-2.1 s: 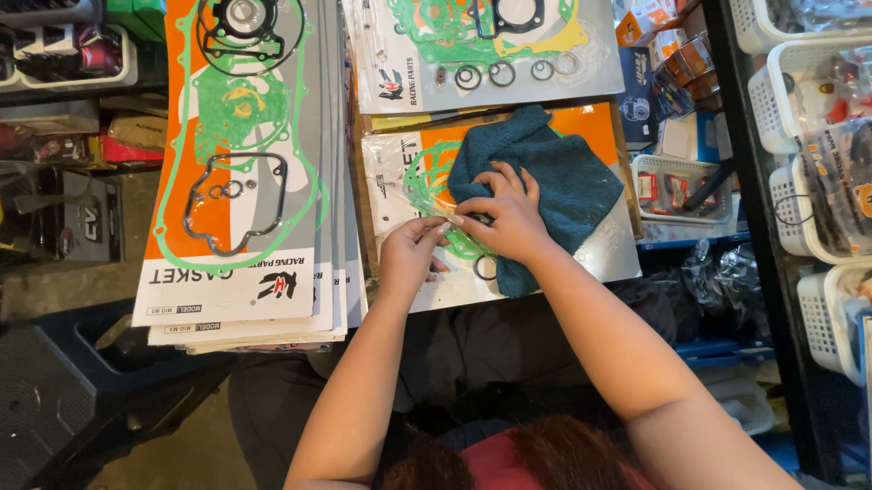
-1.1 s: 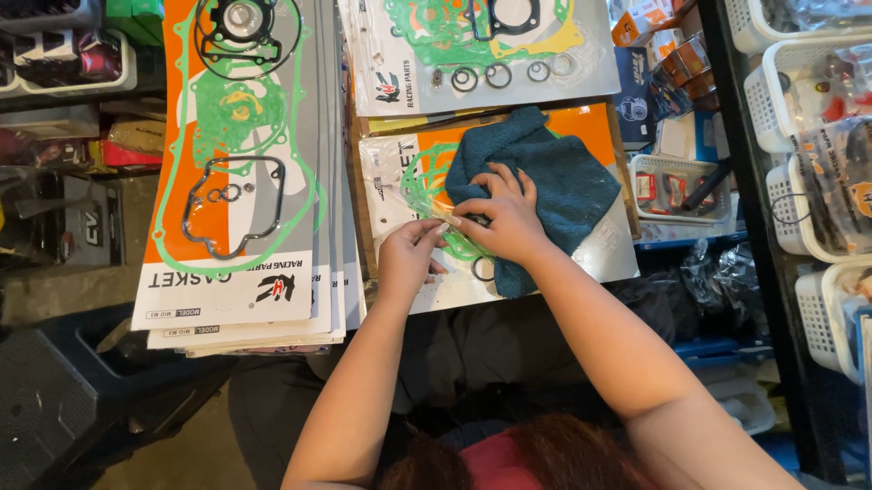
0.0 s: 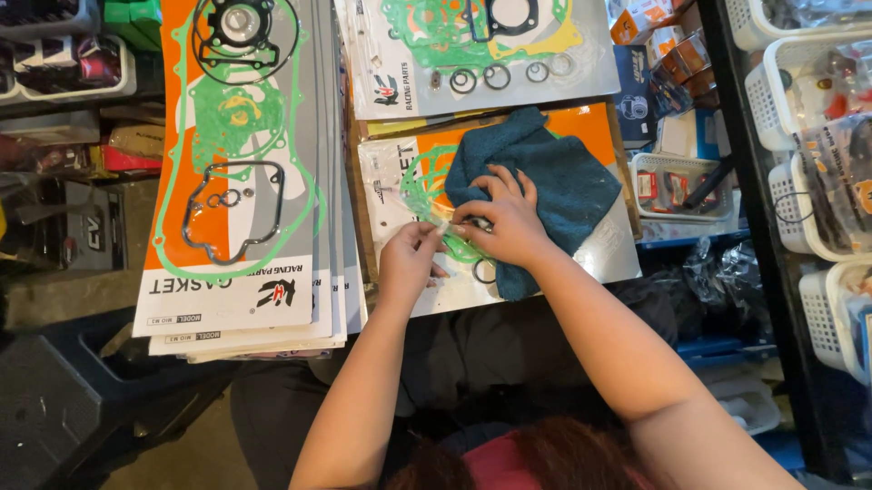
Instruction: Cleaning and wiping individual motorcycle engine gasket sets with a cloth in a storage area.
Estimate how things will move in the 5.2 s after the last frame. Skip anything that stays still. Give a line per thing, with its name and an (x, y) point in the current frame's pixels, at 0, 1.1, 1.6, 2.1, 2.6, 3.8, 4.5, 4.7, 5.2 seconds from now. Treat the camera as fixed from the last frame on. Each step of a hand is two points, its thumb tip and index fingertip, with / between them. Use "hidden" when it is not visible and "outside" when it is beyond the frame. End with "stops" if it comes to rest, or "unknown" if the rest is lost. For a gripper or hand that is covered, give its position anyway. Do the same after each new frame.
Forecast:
small black O-ring: (485, 271) (485, 271) (485, 271) (481, 288) (457, 274) (483, 295) (474, 272) (485, 270) hidden
left hand: (438, 235)/(437, 233) (470, 277)/(444, 245) (486, 301)/(482, 270) (495, 308)/(476, 290) (452, 278)/(459, 287) (471, 300)/(476, 306) (476, 290)/(479, 285) (484, 284)/(493, 282) (493, 288)/(491, 282)
right hand: (457, 232)/(459, 222) (477, 200)/(471, 184) (477, 200)/(472, 187) (472, 210)/(468, 196) (477, 209)/(472, 194) (507, 291)/(497, 299) (508, 274)/(517, 264) (518, 268)/(523, 261) (511, 290)/(515, 283)

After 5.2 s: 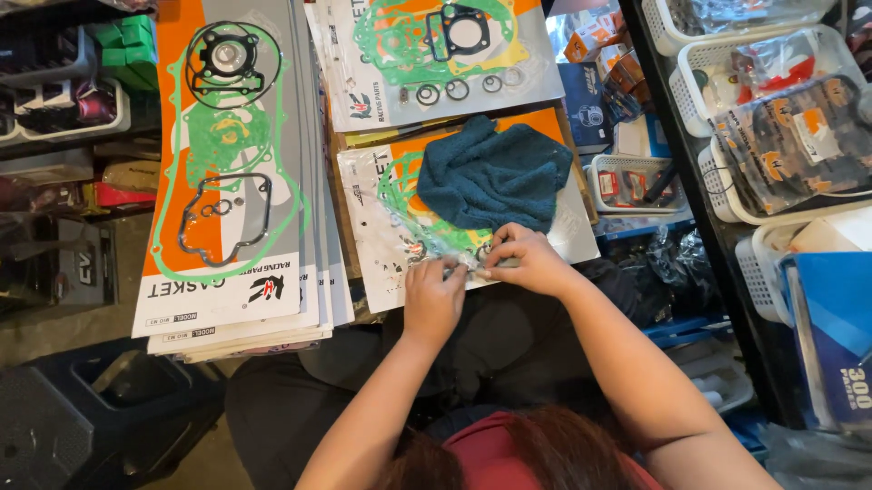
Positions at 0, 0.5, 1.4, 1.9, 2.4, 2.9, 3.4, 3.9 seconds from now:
teal cloth: (493, 177) (493, 177) (493, 169) (461, 238) (411, 233) (431, 258) (507, 187) (417, 244)
left hand: (468, 273)/(466, 268) (461, 272)/(432, 252) (424, 316)/(423, 292) (426, 316)/(416, 303) (428, 325)/(402, 297) (421, 323)/(403, 281) (437, 316)/(414, 280) (427, 320)/(409, 295)
right hand: (486, 276)/(490, 269) (478, 289)/(484, 271) (469, 193)/(490, 156) (454, 287)/(439, 248) (394, 286)/(383, 232) (446, 304)/(429, 282) (499, 193)/(515, 159) (411, 279)/(402, 247)

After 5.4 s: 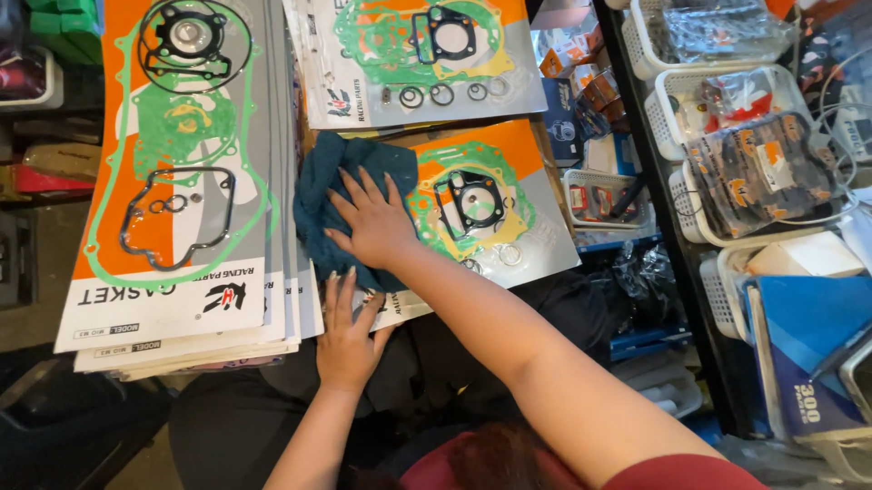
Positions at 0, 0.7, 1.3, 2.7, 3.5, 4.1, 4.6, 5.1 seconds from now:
teal cloth: (352, 207) (488, 218) (393, 261) (495, 166) (440, 258) (536, 279) (587, 162) (550, 182)
short gasket set pack with green and yellow gaskets: (443, 220) (430, 221) (445, 218) (444, 220) (459, 225) (483, 241) (587, 30) (450, 52)
left hand: (397, 318)/(380, 297) (393, 311)/(381, 288) (379, 317)/(371, 307) (388, 311)/(386, 276) (404, 332)/(394, 316) (408, 326)/(423, 291) (360, 122)/(405, 98) (418, 157)/(404, 118)
right hand: (329, 234)/(331, 193) (489, 241)/(508, 204) (394, 302)/(387, 260) (491, 163)/(510, 136) (492, 308)/(472, 259) (601, 280)/(601, 266) (573, 207)/(591, 198) (533, 215)/(550, 198)

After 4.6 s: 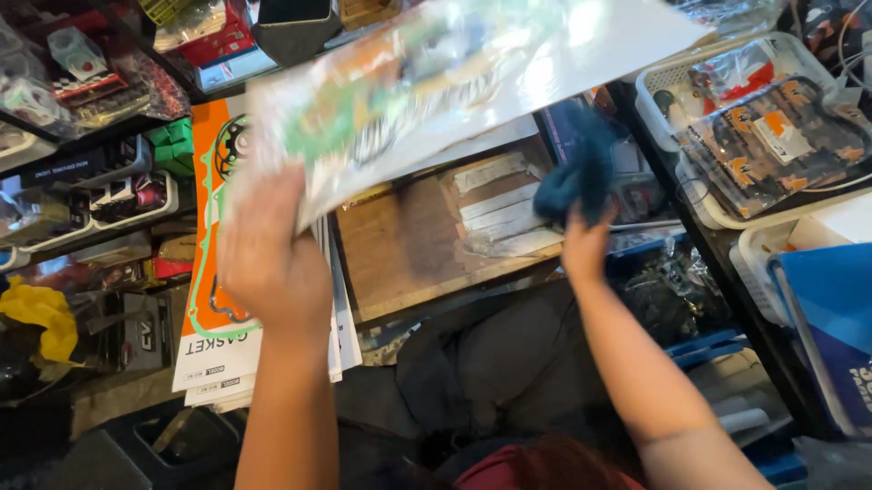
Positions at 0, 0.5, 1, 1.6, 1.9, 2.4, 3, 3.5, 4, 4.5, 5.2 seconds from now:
teal cloth: (578, 166) (551, 193) (542, 194) (560, 191) stops
short gasket set pack with green and yellow gaskets: (443, 82) (423, 104) stops
long gasket set pack with green and black gaskets: (225, 245) (225, 245) (225, 245) (225, 245) (225, 245) (225, 245) (225, 245) (249, 225) (257, 227) (245, 219) (282, 222)
left hand: (284, 195)/(312, 170) (416, 198)/(398, 167) (441, 151)/(424, 117) (565, 325)/(624, 301) (575, 367)/(639, 350) (444, 317)/(439, 268) (340, 358)/(287, 325) (314, 338)/(298, 324) (318, 355)/(302, 315) (271, 353)/(263, 330) (303, 370)/(299, 349)
right hand: (575, 212)/(592, 200) (541, 227)/(553, 207) (537, 232)/(549, 212) (553, 224)/(566, 206) stops

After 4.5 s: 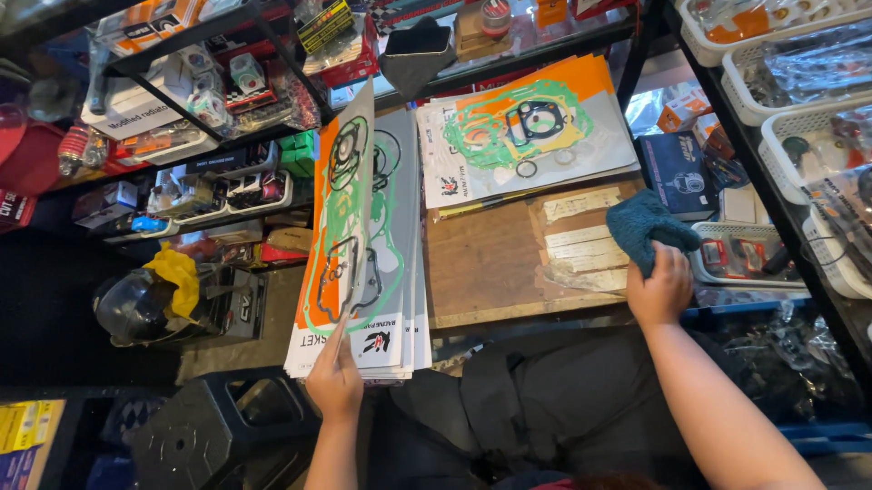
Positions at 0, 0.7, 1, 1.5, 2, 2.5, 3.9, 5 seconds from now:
teal cloth: (649, 229) (649, 229) (651, 229) (782, 255) (616, 282) (589, 247) (399, 271) (483, 349)
long gasket set pack with green and black gaskets: (343, 220) (373, 227) (360, 214) (538, 283) (542, 268) (541, 266) (551, 254) (549, 265)
left hand: (347, 343)/(344, 320) (372, 364)/(372, 343) (352, 369)/(353, 348) (411, 394)/(422, 375) (379, 331)/(398, 300) (387, 329)/(396, 291) (391, 331)/(392, 314) (394, 329)/(385, 288)
right hand: (636, 262)/(652, 245) (639, 259)/(654, 243) (640, 260)/(655, 244) (771, 287)/(781, 270) (612, 321)/(628, 276) (579, 261)/(596, 218) (410, 280)/(401, 231) (508, 360)/(470, 320)

